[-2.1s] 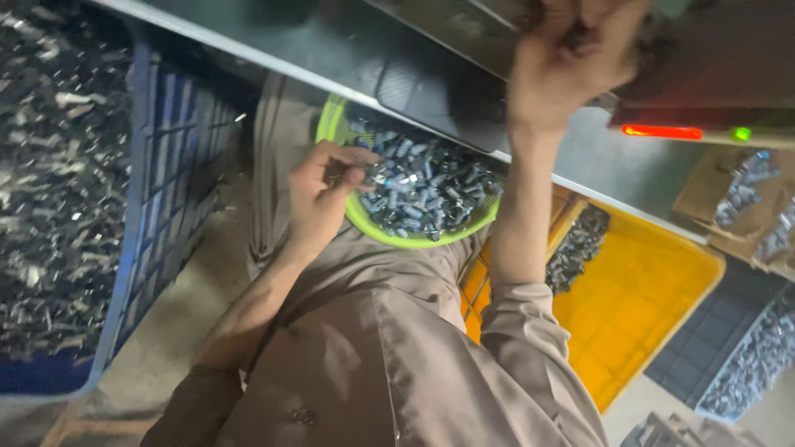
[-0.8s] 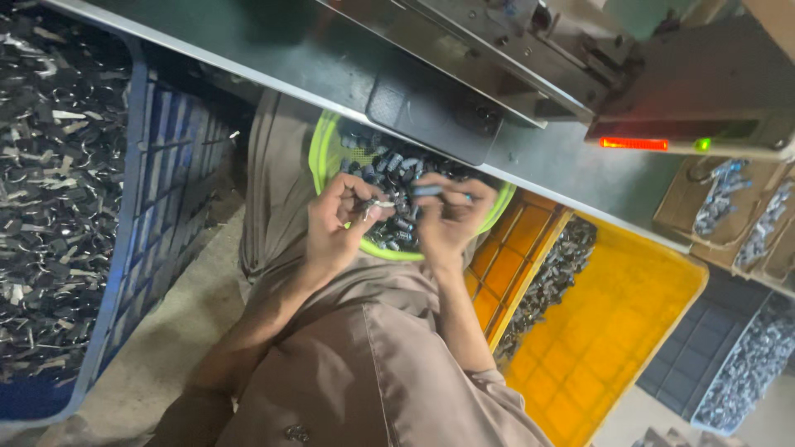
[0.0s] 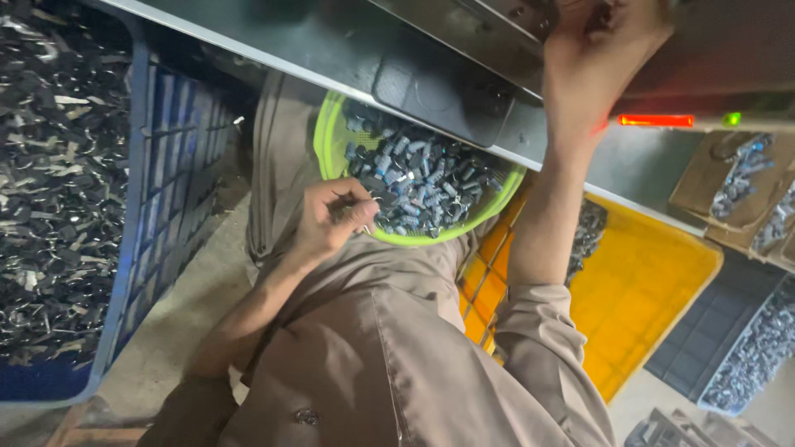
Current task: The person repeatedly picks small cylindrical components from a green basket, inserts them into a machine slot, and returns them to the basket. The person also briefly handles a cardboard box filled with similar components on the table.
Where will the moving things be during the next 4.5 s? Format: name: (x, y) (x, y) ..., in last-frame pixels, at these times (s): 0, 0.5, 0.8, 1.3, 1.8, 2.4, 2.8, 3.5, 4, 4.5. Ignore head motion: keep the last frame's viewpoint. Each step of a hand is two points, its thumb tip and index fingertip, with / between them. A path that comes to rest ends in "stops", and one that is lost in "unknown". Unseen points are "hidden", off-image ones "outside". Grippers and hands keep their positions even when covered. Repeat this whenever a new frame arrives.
blue-grey cylindrical component: hidden hidden (399, 196) (408, 195) (473, 158) hidden hidden hidden hidden hidden
blue-grey cylindrical component: hidden hidden hidden hidden hidden hidden hidden (400, 188) (526, 94) hidden
bunch of dark metal clips: (344, 207) (340, 202) (330, 198) (368, 198) (350, 195) (351, 190) (340, 175) (370, 205) (371, 207) (358, 197)
left hand: (376, 206)/(371, 214) (374, 203)/(368, 209) (363, 193)/(361, 200) (393, 200)/(393, 184) (381, 204)/(379, 184) (371, 207)/(367, 178) (365, 192)/(353, 167) (377, 198)/(383, 188) (394, 217)/(396, 214) (390, 204)/(387, 201)
right hand: outside (552, 74)/(568, 25) (391, 200)/(389, 182) (413, 195)/(416, 187) (474, 151)/(506, 158) outside (384, 201)/(388, 173) (396, 191)/(414, 183) (524, 91)/(558, 97) (548, 25)/(556, 16)

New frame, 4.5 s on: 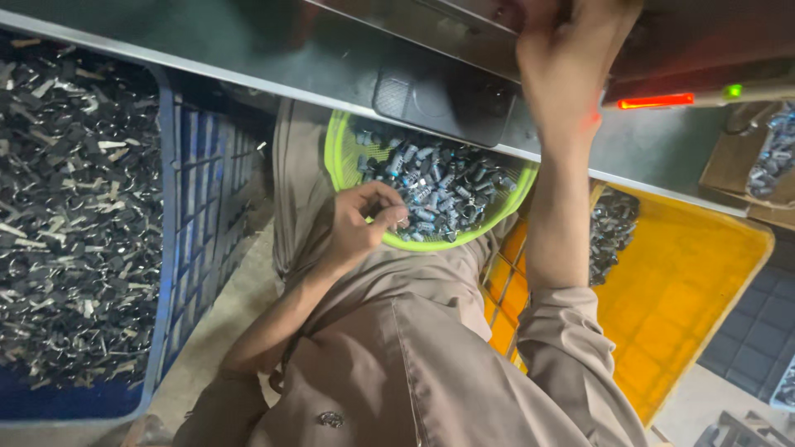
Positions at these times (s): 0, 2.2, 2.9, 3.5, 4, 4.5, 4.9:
blue-grey cylindrical component: hidden hidden (406, 192) (536, 89) hidden hidden hidden
blue-grey cylindrical component: hidden hidden hidden hidden (379, 199) (386, 198) (405, 194)
bunch of dark metal clips: (373, 209) (367, 189) (366, 198) (351, 203) (354, 204) (345, 203) (363, 206)
left hand: (405, 212)/(401, 210) (387, 201)/(370, 167) (392, 199)/(385, 187) (373, 202)/(375, 197) (386, 213)/(376, 189) (388, 217)/(355, 169) (391, 200)/(387, 198)
right hand: (540, 21)/(545, 11) (539, 23)/(548, 33) (420, 191)/(429, 188) (529, 78)/(573, 88) unknown

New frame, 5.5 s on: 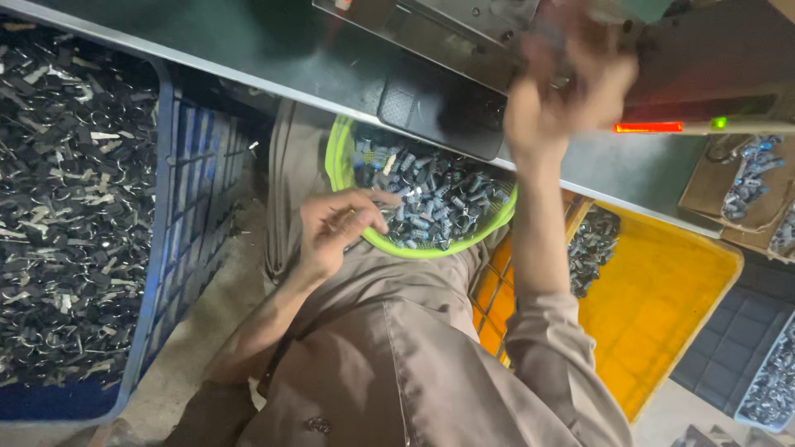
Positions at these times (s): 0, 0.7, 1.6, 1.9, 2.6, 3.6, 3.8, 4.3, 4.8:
blue-grey cylindrical component: hidden (381, 186) (394, 202) (407, 197) (386, 237) outside hidden hidden hidden
blue-grey cylindrical component: hidden hidden hidden hidden hidden (360, 207) (358, 209) (398, 209) (441, 176)
bunch of dark metal clips: (342, 219) (328, 210) (326, 224) (326, 228) (352, 265) (345, 238) (340, 240) (355, 244) hidden
left hand: (372, 211)/(383, 218) (349, 219)/(351, 216) (369, 219)/(380, 207) (349, 230)/(354, 224) (369, 230)/(366, 232) (355, 212)/(351, 192) (353, 212)/(350, 192) (366, 220)/(373, 211) (147, 187)/(114, 169)
right hand: (542, 43)/(569, 43) (387, 195)/(384, 172) (393, 209)/(404, 194) (410, 201)/(415, 186) (387, 236)/(395, 230) (547, 10)/outside (475, 140)/(477, 121) (401, 215)/(419, 203) (437, 189)/(454, 169)

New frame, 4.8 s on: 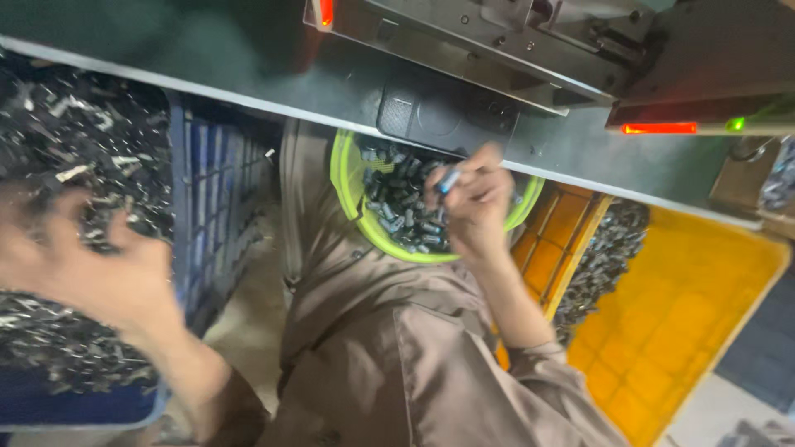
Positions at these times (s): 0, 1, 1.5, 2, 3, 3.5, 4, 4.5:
blue-grey cylindrical component: (447, 181) (373, 219) hidden hidden hidden hidden hidden hidden
left hand: (157, 215)/(125, 200) (344, 225)/(350, 217) (383, 222)/(377, 216) (412, 240)/(411, 235) (423, 259)/(415, 251) (423, 154)/(416, 144) unknown
right hand: (443, 195)/(460, 173) (389, 213)/(390, 205) unknown

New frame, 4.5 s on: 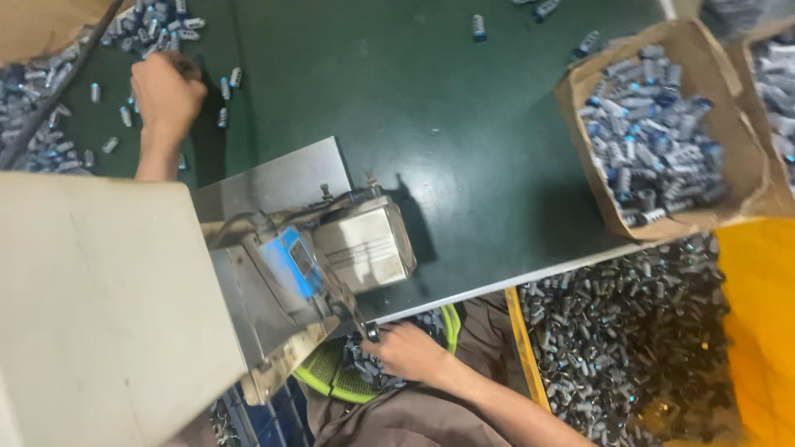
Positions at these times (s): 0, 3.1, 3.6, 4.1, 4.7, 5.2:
green plastic basket: (379, 348) (397, 362) (365, 355) (368, 355) (363, 346) (363, 346)
right hand: (379, 360)/(357, 342) (375, 364)/(369, 350) (367, 364)/(343, 355) (342, 343)/(332, 329) (368, 313)/(361, 303) (380, 382)/(388, 362)

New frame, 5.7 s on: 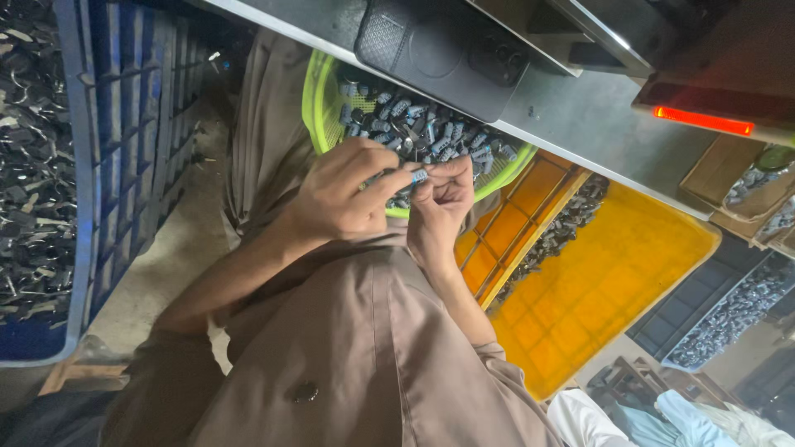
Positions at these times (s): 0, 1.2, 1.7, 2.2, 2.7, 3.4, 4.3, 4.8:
green plastic basket: (412, 137) (412, 137) (412, 137) (412, 137) (412, 137) (395, 130) (407, 143) (409, 144)
blue-grey cylindrical component: hidden (350, 176) (386, 178) (381, 178) (413, 155) (693, 199) hidden hidden
left hand: (391, 176)/(402, 170) (347, 204)/(344, 208) (363, 186)/(358, 174) (178, 215)/(196, 183) (312, 221)/(325, 204) (339, 167)/(346, 148) (371, 173)/(373, 167) (428, 191)/(426, 177)
right hand: (426, 173)/(437, 168) outside/(609, 13) (395, 177)/(410, 170) (383, 176)/(398, 163) (401, 161)/(424, 149) (732, 183)/(732, 182) (444, 167)/(444, 147) (442, 179)/(448, 174)

